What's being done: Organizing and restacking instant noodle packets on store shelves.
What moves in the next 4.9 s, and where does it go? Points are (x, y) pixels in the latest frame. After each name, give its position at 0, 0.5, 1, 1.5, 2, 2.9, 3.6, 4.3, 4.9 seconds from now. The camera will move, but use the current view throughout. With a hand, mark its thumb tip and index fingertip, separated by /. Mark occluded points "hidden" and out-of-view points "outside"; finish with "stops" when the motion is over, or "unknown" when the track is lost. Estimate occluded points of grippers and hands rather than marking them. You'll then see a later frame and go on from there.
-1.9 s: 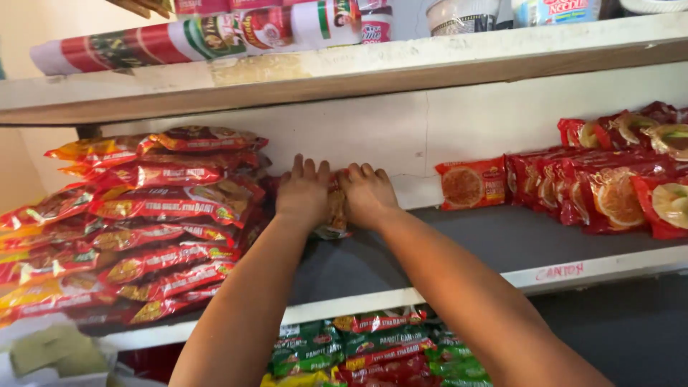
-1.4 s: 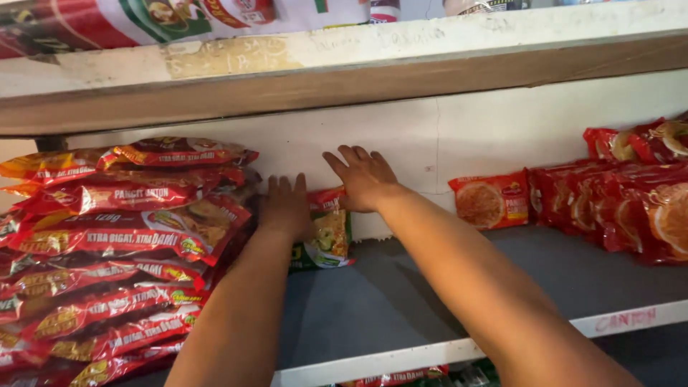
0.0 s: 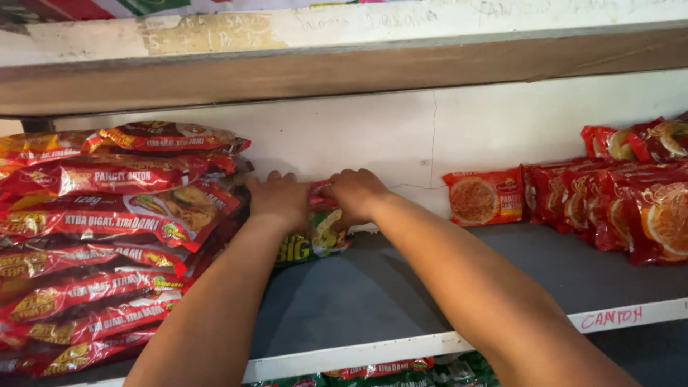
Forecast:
green Xtra Big noodle packet: (310, 224) (327, 221) (524, 235) outside outside (494, 313) (472, 307) (455, 305) (455, 305)
left hand: (308, 228)/(309, 194) (303, 231)/(308, 207) (434, 231)/(453, 196) outside outside (487, 326)/(479, 301) (459, 289)/(450, 283) (528, 360)/(518, 355) (431, 264)/(422, 259)
right hand: (339, 232)/(328, 197) (349, 225)/(348, 180) (555, 186)/(491, 167) outside outside (502, 324)/(494, 296) (480, 305)/(476, 288) (538, 353)/(528, 335) (466, 256)/(476, 239)

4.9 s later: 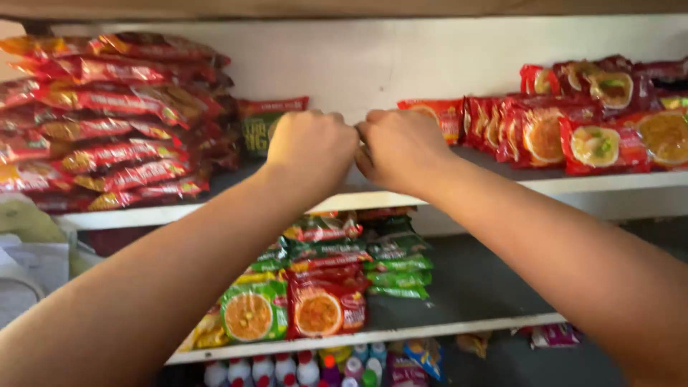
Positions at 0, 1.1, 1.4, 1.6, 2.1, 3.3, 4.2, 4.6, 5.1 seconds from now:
green Xtra Big noodle packet: (267, 127) (289, 140) (288, 138) (290, 141) (305, 138) (517, 228) (409, 232) (416, 235) (425, 238)
left hand: (337, 157)/(334, 155) (267, 105)/(265, 79) (271, 137)/(268, 90) (269, 132)/(269, 116) (281, 127)/(285, 116) (494, 283)/(499, 248) (397, 249)/(400, 236) (406, 252)/(409, 230) (454, 275)/(449, 273)
right hand: (358, 152)/(368, 145) (288, 134)/(283, 85) (292, 143)/(287, 95) (289, 148)/(286, 98) (302, 136)/(305, 120) (544, 294)/(569, 237) (423, 250)/(422, 223) (425, 262)/(429, 224) (474, 284)/(471, 258)

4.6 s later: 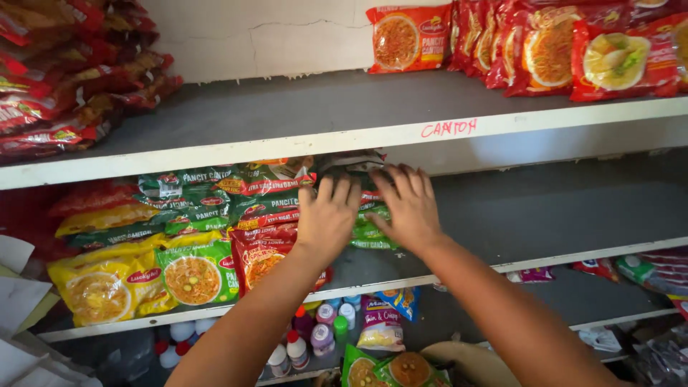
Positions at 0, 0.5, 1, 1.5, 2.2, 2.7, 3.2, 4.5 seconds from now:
orange pancit canton packet: (410, 39) (410, 39) (410, 39) (410, 39) (389, 63) (395, 66) (382, 67) (407, 249)
left hand: (347, 205)/(351, 179) (381, 238)/(377, 236) (431, 127)/(421, 124) outside (384, 30)/outside (409, 49)/(406, 20) (368, 69)/(376, 52) (393, 306)/(393, 276)
right hand: (369, 215)/(374, 173) (404, 248)/(403, 217) (468, 142)/(495, 111) (433, 13)/outside (411, 59)/outside (414, 64)/outside (401, 65)/(401, 43) (446, 309)/(446, 258)

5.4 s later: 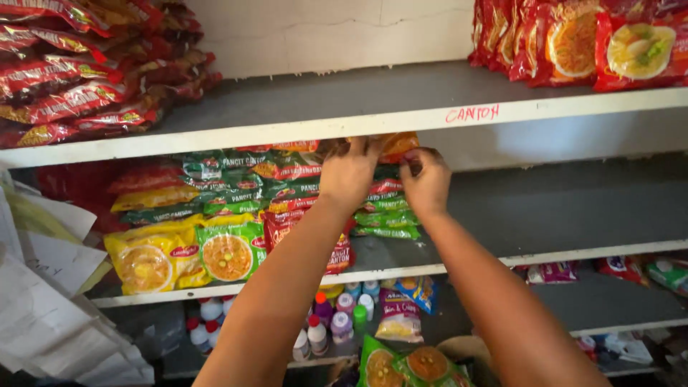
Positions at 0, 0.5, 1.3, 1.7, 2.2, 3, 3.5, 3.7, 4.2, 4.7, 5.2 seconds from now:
orange pancit canton packet: (385, 148) (372, 145) (363, 136) (356, 129) hidden hidden hidden hidden hidden hidden hidden
red pancit canton packet: hidden hidden hidden hidden outside outside outside outside outside outside (249, 102)
left hand: (366, 159)/(371, 140) (359, 159)/(358, 138) (371, 147)/(368, 129) (353, 228)/(353, 213) (107, 160)/(99, 147) outside outside outside outside (17, 22)/outside (243, 191)/(189, 129)
right hand: (404, 163)/(408, 156) (368, 155)/(375, 134) (379, 155)/(382, 127) (371, 218)/(362, 188) (120, 142)/(135, 117) outside outside outside outside (42, 9)/outside (273, 181)/(280, 116)

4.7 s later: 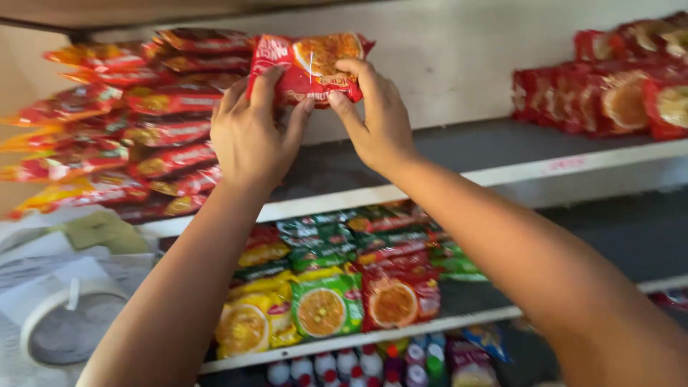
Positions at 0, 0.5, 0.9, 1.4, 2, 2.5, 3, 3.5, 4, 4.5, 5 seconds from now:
red pancit canton packet: (308, 69) (513, 145) (553, 242) (506, 197) (491, 194) (502, 185) (489, 189) (472, 195) (450, 203) (450, 203) hidden
red Xtra Big noodle packet: (177, 101) (177, 101) (177, 101) (177, 101) (177, 101) (177, 101) (177, 101) (177, 101) (230, 84) (230, 92) (237, 66)
left hand: (310, 104)/(275, 70) (492, 212)/(471, 167) (533, 279)/(532, 251) (507, 218)/(502, 200) (486, 206)/(477, 196) (515, 215)/(513, 203) (493, 206)/(489, 199) (302, 132)/(294, 129) (199, 89)/(152, 44) (225, 108)/(181, 74) (230, 99)/(177, 49)
right hand: (334, 95)/(344, 63) (547, 198)/(579, 150) (582, 277)/(600, 239) (532, 207)/(531, 184) (513, 201)/(517, 178) (530, 211)/(529, 195) (503, 204)/(506, 192) (321, 131)/(329, 128) (225, 91)/(256, 42) (224, 105)/(245, 74) (248, 95)/(258, 41)

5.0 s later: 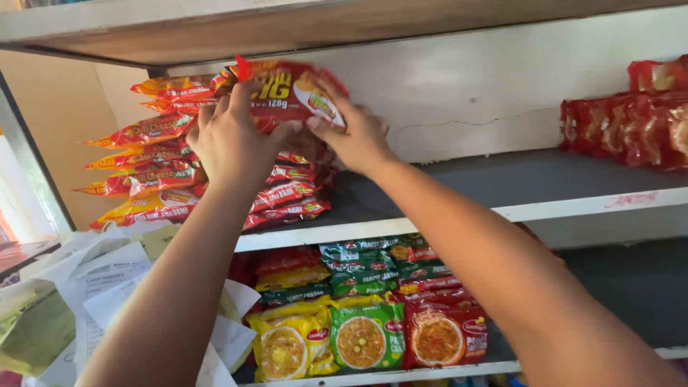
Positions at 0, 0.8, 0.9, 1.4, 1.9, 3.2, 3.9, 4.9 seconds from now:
red Xtra Big noodle packet: (290, 97) (545, 156) (582, 216) (556, 255) (504, 234) (500, 237) (542, 236) (542, 236)
left hand: (294, 131)/(252, 89) (590, 245)/(605, 197) (621, 302)/(657, 269) (609, 313)/(604, 283) (529, 242)/(527, 222) (531, 243)/(522, 219) (526, 285)/(507, 269) (260, 123)/(242, 108)
right hand: (308, 126)/(319, 79) (653, 235)/outside outside (661, 309)/(666, 253) (567, 229)/(580, 218) (529, 236)/(526, 214) (541, 276)/(558, 261) (283, 135)/(293, 91)

